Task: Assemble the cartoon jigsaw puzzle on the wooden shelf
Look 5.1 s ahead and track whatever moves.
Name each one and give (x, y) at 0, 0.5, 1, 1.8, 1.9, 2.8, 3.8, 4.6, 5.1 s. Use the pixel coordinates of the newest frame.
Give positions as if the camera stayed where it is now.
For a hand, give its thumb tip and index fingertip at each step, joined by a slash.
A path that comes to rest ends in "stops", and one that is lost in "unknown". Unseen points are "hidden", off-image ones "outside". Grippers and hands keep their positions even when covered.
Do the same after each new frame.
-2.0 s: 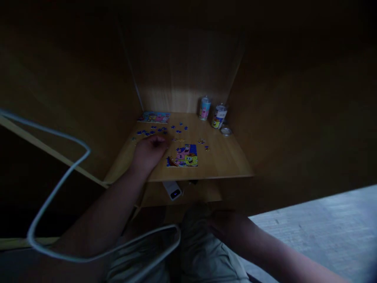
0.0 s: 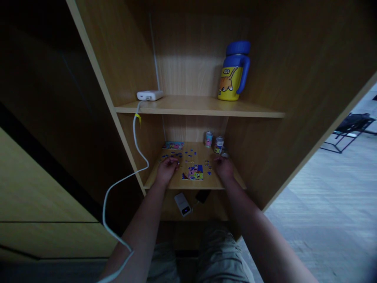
right hand: (218, 162)/(214, 160) (214, 162)/(210, 159) (213, 162)/(213, 164) (209, 161)/(209, 161) (210, 161)/(208, 161) (209, 163)/(207, 162) (209, 162)/(207, 162) (215, 162)/(213, 161) (215, 162)/(214, 161)

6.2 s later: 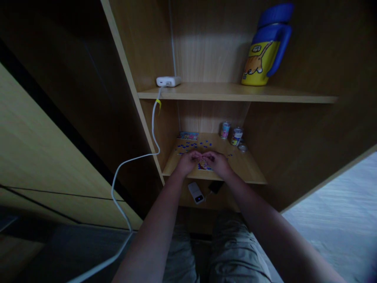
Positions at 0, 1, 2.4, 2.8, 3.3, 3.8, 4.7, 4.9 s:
small pink puzzle piece with blue back: hidden hidden hidden (202, 151) (201, 151) (205, 157) (207, 157) (208, 154)
left hand: (203, 159)/(202, 158) (198, 157)/(201, 156) (192, 155)/(196, 154) stops
right hand: (203, 159)/(201, 157) (202, 164)/(203, 164) (202, 152)/(203, 152) (202, 155)/(202, 156) (201, 155)/(199, 154) (205, 158)/(204, 158) (206, 158)/(209, 159) (207, 157)/(208, 155)

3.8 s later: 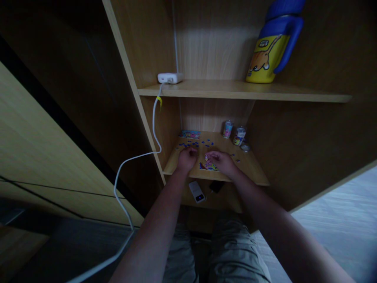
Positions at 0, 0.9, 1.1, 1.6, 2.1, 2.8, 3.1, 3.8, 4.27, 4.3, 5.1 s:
left hand: (194, 153)/(198, 152) (194, 153)/(198, 153) (194, 153)/(198, 153) (194, 154)/(198, 153) (195, 154)/(199, 153) (203, 161)/(204, 160) (202, 160)/(204, 160) (201, 157)/(203, 158) (198, 155)/(201, 155) stops
right hand: (206, 157)/(205, 157) (208, 158)/(211, 158) (209, 156)/(210, 154) (209, 157)/(209, 153) (205, 162)/(204, 161) (206, 162)/(204, 163) (205, 162)/(203, 164) (218, 149)/(216, 149) (240, 154)/(236, 155) (241, 155)/(238, 156) (236, 159)/(238, 161)

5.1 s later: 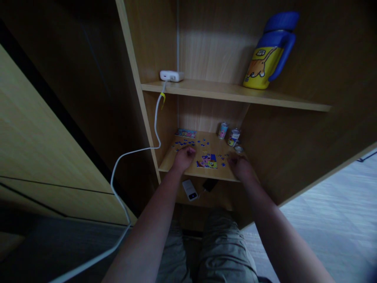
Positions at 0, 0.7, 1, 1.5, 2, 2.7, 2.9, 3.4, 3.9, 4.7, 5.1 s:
small multicolored puzzle piece: hidden hidden hidden (223, 155) (208, 157) (199, 158) (199, 158) (198, 160) (222, 149) hidden hidden
right hand: (229, 160)/(231, 161) (228, 160)/(229, 162) (231, 158)/(231, 157) (223, 153)/(227, 156) (207, 154)/(209, 155) (199, 159)/(199, 158) (199, 158)/(199, 158) (199, 159)/(199, 160) (223, 148)/(220, 149) (226, 161)/(228, 163) (227, 160)/(229, 162)

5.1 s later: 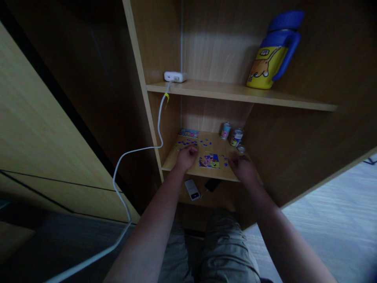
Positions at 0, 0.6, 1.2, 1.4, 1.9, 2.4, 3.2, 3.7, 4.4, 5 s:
small multicolored puzzle piece: hidden hidden (209, 156) (200, 157) (202, 158) (202, 157) (202, 158) (202, 158) hidden hidden
left hand: (195, 153)/(197, 153) (195, 154)/(197, 153) (195, 153)/(198, 153) (195, 154)/(198, 153) (196, 155)/(199, 154) (200, 159)/(202, 158) (199, 159)/(202, 158) (199, 158)/(202, 158) (202, 161)/(207, 163) (202, 159)/(206, 159)
right hand: (230, 160)/(232, 163) (231, 160)/(233, 162) (211, 158)/(208, 158) (202, 158)/(199, 158) (205, 156)/(202, 158) (205, 159)/(202, 159) (204, 160)/(202, 160) (214, 150)/(212, 150) (215, 162)/(209, 160) unknown

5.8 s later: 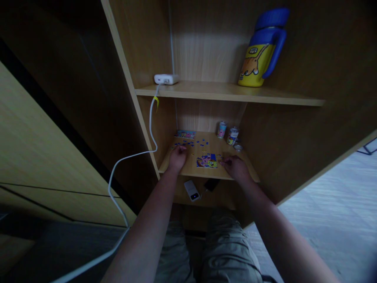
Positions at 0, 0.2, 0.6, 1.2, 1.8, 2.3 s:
small blue-backed puzzle piece: (223, 164) (221, 163) (220, 163) (210, 154) (200, 154) (201, 154)
left hand: (185, 151)/(186, 150) (185, 151)/(187, 150) (186, 151)/(187, 151) (186, 152)/(188, 151) (188, 154)/(191, 152) (194, 158)/(198, 161)
right hand: (221, 161)/(224, 163) (221, 162)/(223, 164) (220, 164)/(223, 165) (211, 155)/(209, 155) (201, 156)/(199, 155) (201, 155)/(199, 156)

